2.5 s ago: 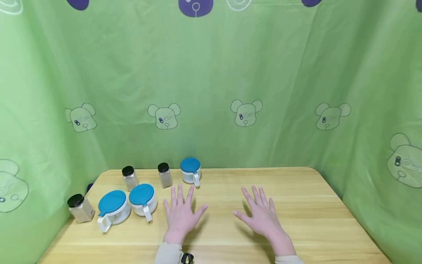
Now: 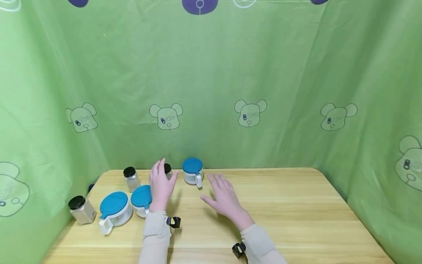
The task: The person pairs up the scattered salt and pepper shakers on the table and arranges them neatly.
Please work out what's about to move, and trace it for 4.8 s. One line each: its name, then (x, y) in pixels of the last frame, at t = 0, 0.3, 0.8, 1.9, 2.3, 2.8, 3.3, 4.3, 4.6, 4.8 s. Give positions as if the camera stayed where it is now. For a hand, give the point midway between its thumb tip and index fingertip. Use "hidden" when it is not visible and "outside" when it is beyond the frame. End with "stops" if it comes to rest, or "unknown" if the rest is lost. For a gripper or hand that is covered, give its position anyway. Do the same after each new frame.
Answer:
glass shaker with black lid: (168, 174) (168, 174) (168, 174) (168, 176) (167, 176) (168, 176) (171, 176) (176, 173) stops
white seasoning pot with blue lid: (193, 171) (193, 171) (193, 171) (192, 171) (192, 171) (192, 172) (193, 172) (199, 173) (202, 173) (204, 172)
left hand: (182, 164) (180, 164) (178, 167) (178, 173) (178, 174) (179, 173) (181, 172) (186, 169) stops
right hand: (215, 184) (211, 182) (208, 178) (204, 166) (203, 164) (203, 166) (203, 166) (209, 167) (213, 167) (214, 167)

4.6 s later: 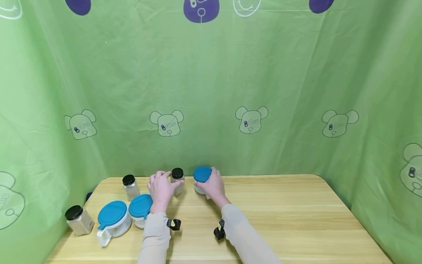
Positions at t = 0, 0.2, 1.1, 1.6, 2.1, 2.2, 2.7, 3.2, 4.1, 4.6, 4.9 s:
glass shaker with black lid: (178, 180) (180, 180) (188, 179) (192, 180) (197, 181) (199, 181) (205, 183) (212, 186) (228, 193) (235, 198) (239, 201)
white seasoning pot with blue lid: (203, 180) (205, 179) (216, 181) (222, 182) (231, 185) (232, 185) (238, 187) (244, 191) (258, 195) (267, 200) (271, 203)
left hand: (188, 175) (190, 175) (198, 175) (202, 176) (208, 177) (209, 177) (216, 180) (223, 183) (238, 190) (246, 194) (250, 196)
right hand: (213, 174) (215, 174) (226, 176) (232, 177) (241, 179) (242, 179) (249, 181) (254, 185) (269, 189) (277, 193) (281, 195)

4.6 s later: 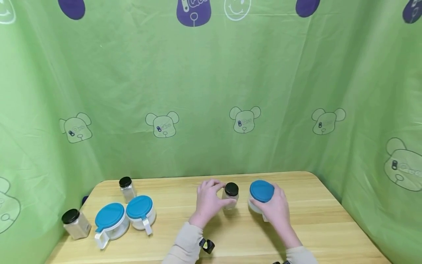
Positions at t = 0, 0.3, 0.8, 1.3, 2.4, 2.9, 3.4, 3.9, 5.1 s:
glass shaker with black lid: (231, 196) (234, 198) (239, 199) (244, 200) (261, 201) (266, 202) (270, 203) (274, 203) (280, 205)
white seasoning pot with blue lid: (261, 197) (265, 199) (268, 199) (274, 200) (289, 203) (295, 203) (300, 204) (302, 204) (305, 206)
left hand: (241, 192) (245, 193) (249, 195) (255, 195) (271, 196) (277, 197) (280, 197) (284, 198) (291, 199)
right hand: (272, 190) (275, 192) (278, 193) (284, 194) (298, 197) (305, 198) (310, 197) (312, 198) (315, 200)

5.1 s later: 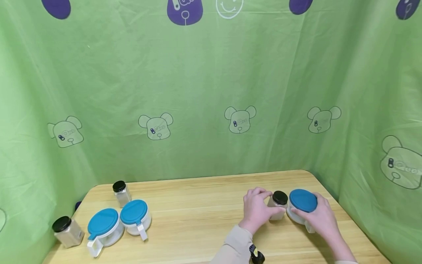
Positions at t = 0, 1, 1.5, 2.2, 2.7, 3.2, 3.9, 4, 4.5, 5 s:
left hand: (288, 200) (291, 202) (292, 203) (292, 204) (292, 204) (290, 203) (283, 204) (281, 203) (271, 204) (254, 206)
right hand: (312, 199) (313, 201) (313, 201) (313, 202) (313, 202) (317, 199) (320, 196) (320, 195) (317, 190) (310, 190)

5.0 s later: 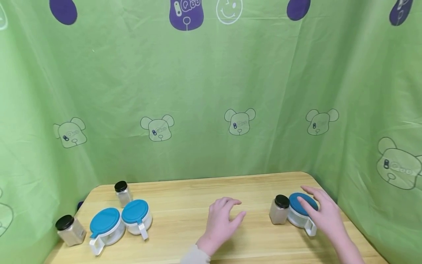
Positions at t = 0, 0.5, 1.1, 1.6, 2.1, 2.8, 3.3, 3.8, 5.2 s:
left hand: (253, 206) (243, 210) (234, 214) (228, 218) (224, 218) (204, 204) (188, 194) (174, 189) (124, 192)
right hand: (308, 190) (301, 192) (288, 195) (280, 199) (275, 203) (259, 212) (250, 220) (237, 226) (198, 230)

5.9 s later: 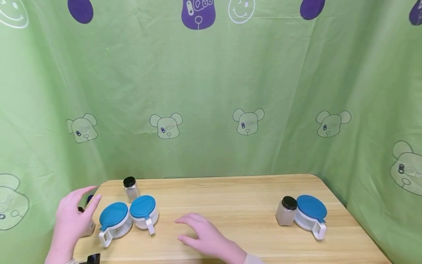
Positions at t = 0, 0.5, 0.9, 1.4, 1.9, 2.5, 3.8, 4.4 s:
left hand: (110, 189) (93, 194) (87, 200) (88, 206) (88, 210) (90, 212) stops
right hand: (187, 227) (176, 229) (163, 231) (145, 230) (132, 230) (122, 228) (122, 231) (119, 219)

